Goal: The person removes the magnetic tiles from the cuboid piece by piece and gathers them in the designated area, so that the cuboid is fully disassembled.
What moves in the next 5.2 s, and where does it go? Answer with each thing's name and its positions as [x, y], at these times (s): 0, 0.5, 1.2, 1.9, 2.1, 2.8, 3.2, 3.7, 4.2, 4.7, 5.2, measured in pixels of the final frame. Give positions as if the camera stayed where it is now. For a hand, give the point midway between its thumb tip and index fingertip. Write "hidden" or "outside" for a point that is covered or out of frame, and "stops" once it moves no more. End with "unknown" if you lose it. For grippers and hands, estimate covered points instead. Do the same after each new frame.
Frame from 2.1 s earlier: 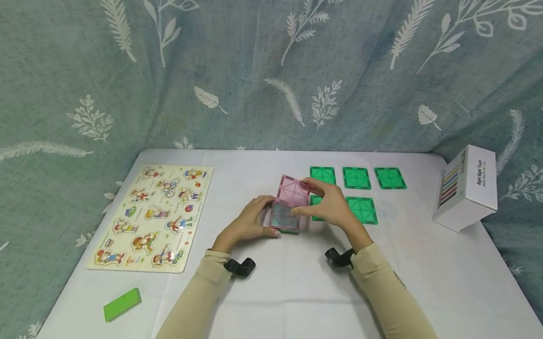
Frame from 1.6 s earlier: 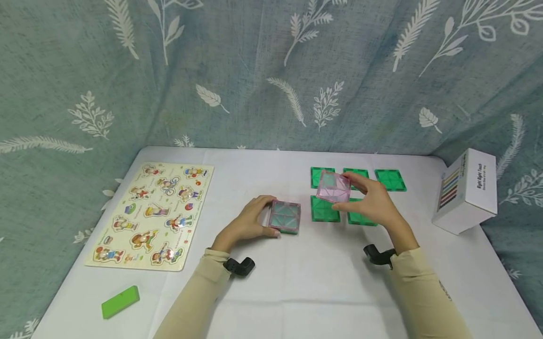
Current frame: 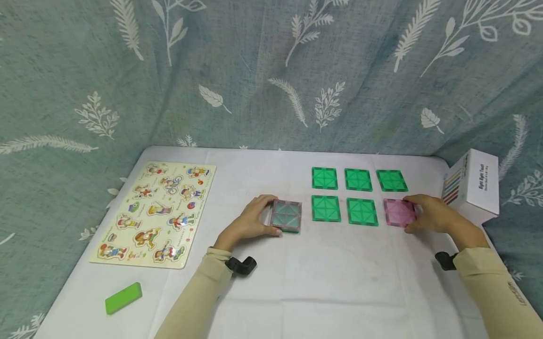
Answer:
right hand: [392, 214] [393, 214] [393, 214] [364, 206] [339, 208] [289, 215] [282, 215] stops

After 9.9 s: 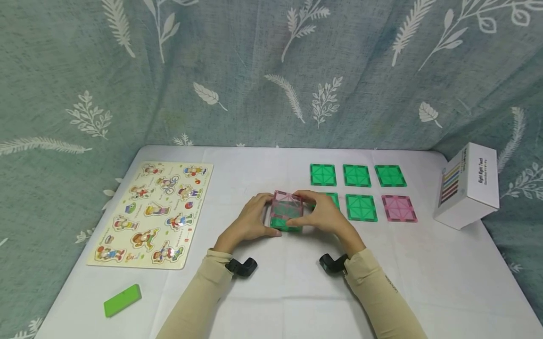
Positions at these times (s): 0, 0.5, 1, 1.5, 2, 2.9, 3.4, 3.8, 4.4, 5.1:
pink square magnetic tile: [288, 205] [295, 210] [309, 224] [316, 235] [324, 241] [326, 246] stops
right hand: [280, 207] [288, 210] [301, 223] [308, 234] [318, 241] stops

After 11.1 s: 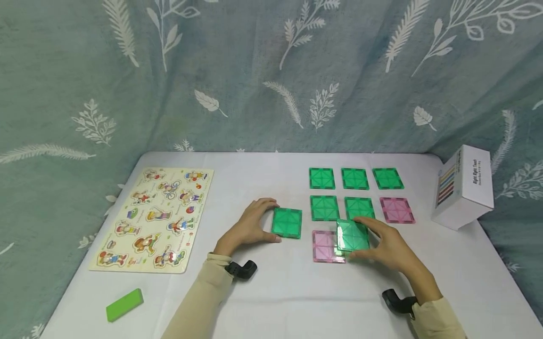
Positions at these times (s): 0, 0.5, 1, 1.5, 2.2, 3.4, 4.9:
green square magnetic tile: [353, 235] [371, 244] [369, 248] stops
right hand: [341, 236] [358, 244] [356, 248] [355, 248] [327, 230] [282, 222] [277, 225]

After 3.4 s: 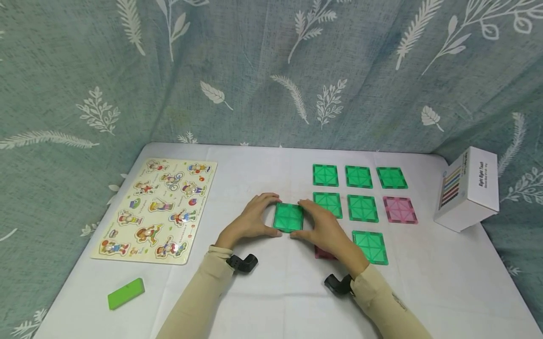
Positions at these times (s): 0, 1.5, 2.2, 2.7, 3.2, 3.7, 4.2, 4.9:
green square magnetic tile: [288, 218] [288, 220] [288, 221] [288, 217] [287, 219] [288, 219] [288, 219] [325, 207]
right hand: [284, 218] [280, 221] [280, 221] [280, 218] [278, 221] [279, 221] [279, 220] [317, 209]

